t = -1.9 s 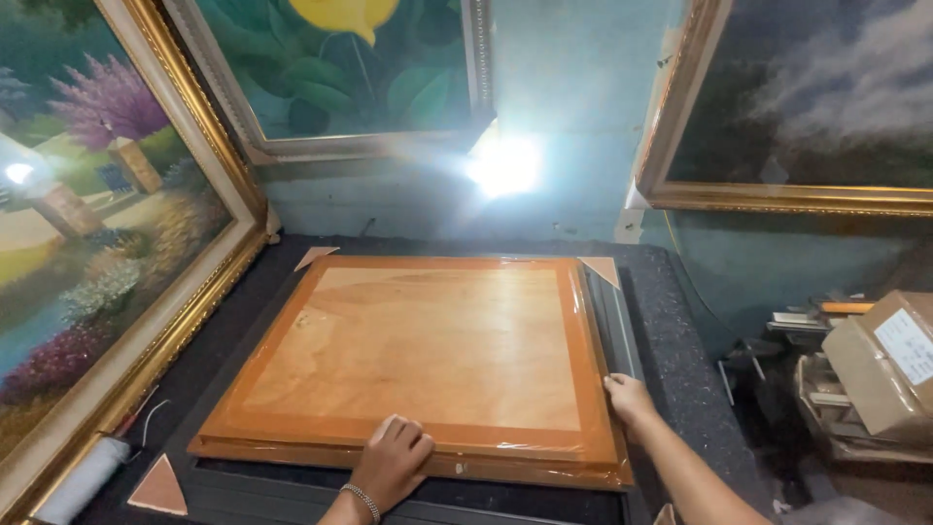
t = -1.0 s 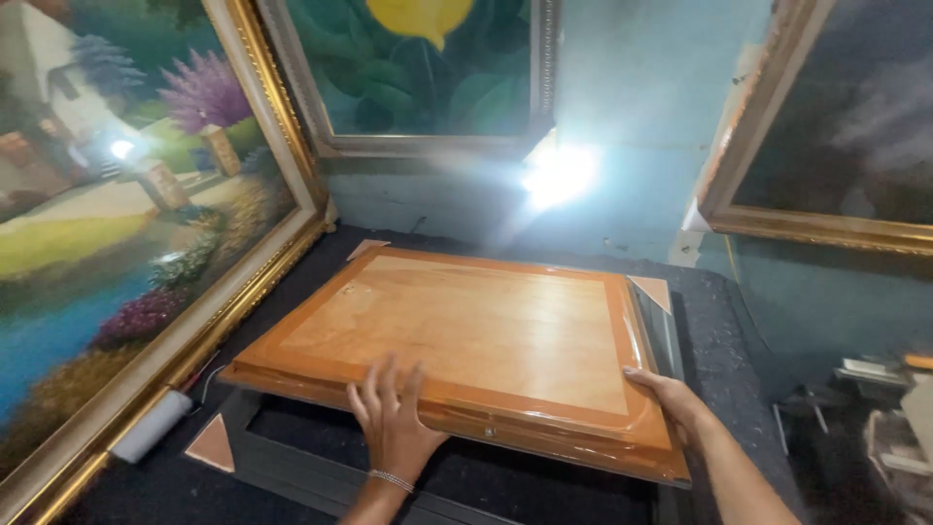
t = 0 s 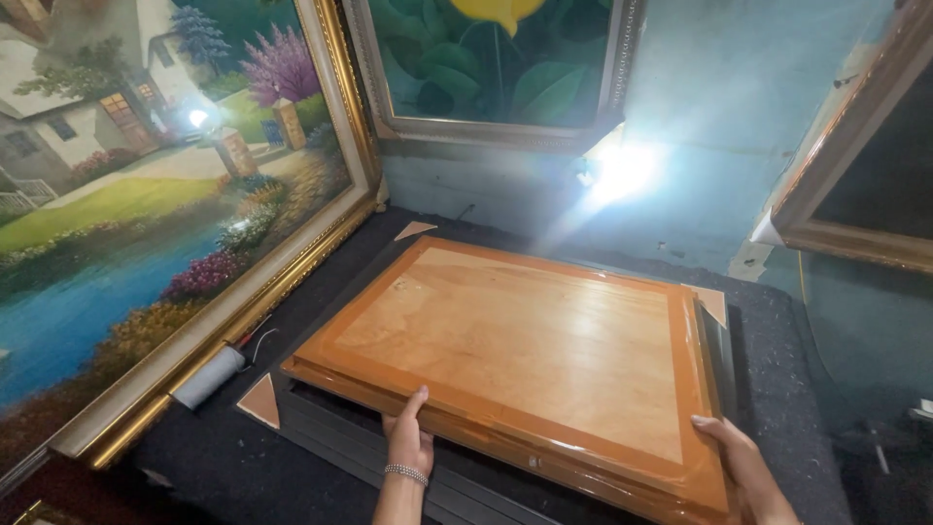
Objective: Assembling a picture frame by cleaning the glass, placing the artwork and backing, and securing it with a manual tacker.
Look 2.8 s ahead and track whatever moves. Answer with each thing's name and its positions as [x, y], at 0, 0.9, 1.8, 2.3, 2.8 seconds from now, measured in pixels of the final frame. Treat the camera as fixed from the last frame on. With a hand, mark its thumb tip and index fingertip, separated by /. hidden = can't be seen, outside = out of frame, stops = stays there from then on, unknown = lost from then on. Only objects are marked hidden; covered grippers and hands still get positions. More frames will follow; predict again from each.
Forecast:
left hand: [426, 389]/[402, 385] [428, 413]/[411, 474] [570, 490]/[557, 444] [441, 500]/[429, 460] [316, 446]/[296, 408]
right hand: [693, 417]/[679, 414] [669, 416]/[695, 422] [679, 440]/[685, 427] [563, 425]/[559, 410] [321, 421]/[349, 371]

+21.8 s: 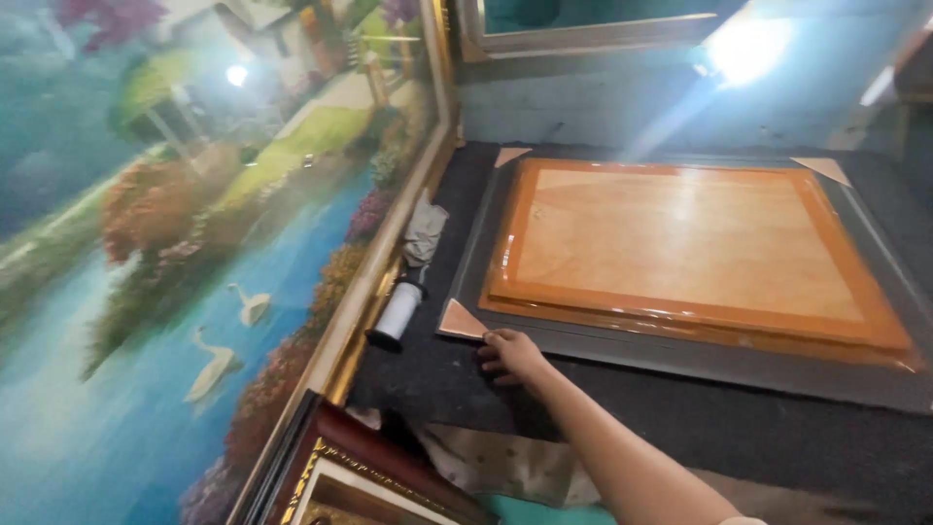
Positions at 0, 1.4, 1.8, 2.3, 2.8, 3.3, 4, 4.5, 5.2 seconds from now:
silver staple gun with yellow handle: hidden outside outside outside outside outside outside [883, 369] [874, 369]
right hand: [485, 337]/[486, 335] outside outside outside outside outside outside outside outside

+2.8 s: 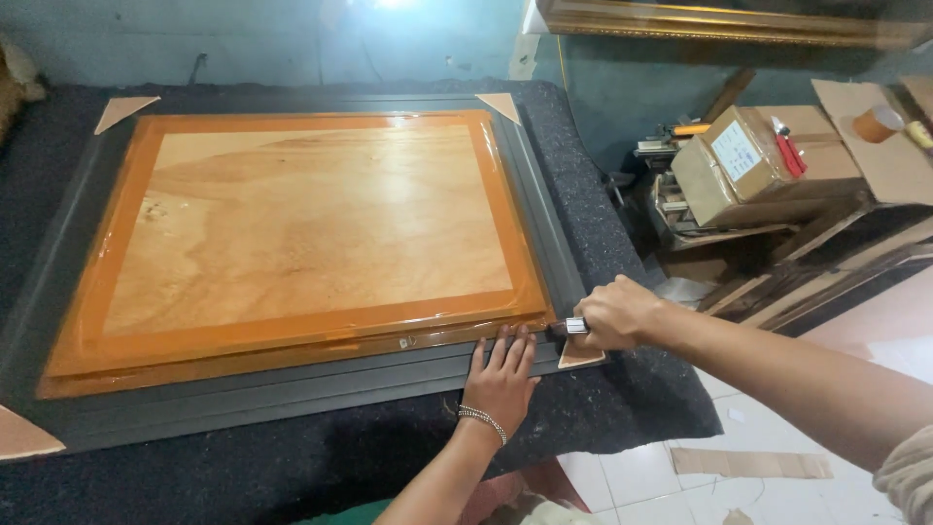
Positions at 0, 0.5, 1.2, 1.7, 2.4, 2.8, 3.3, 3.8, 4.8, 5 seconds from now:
silver staple gun with yellow handle: [579, 325] [575, 329] [659, 355] [514, 360] stops
left hand: [538, 381]/[534, 338] [537, 384]/[534, 341] [540, 385]/[537, 341] [514, 351]/[510, 357] [499, 353]/[499, 363] [497, 357]/[496, 367] [498, 358]/[498, 370] [500, 358]/[501, 371] [501, 356]/[502, 363] [500, 354]/[502, 360]
right hand: [573, 337]/[596, 330] [562, 350]/[594, 339] [634, 338]/[642, 364] [579, 341]/[574, 332] [557, 343]/[559, 341] [554, 347]/[558, 349] [564, 338]/[567, 339] [551, 348]/[553, 342] [561, 333]/[562, 330] [631, 322]/[633, 317]

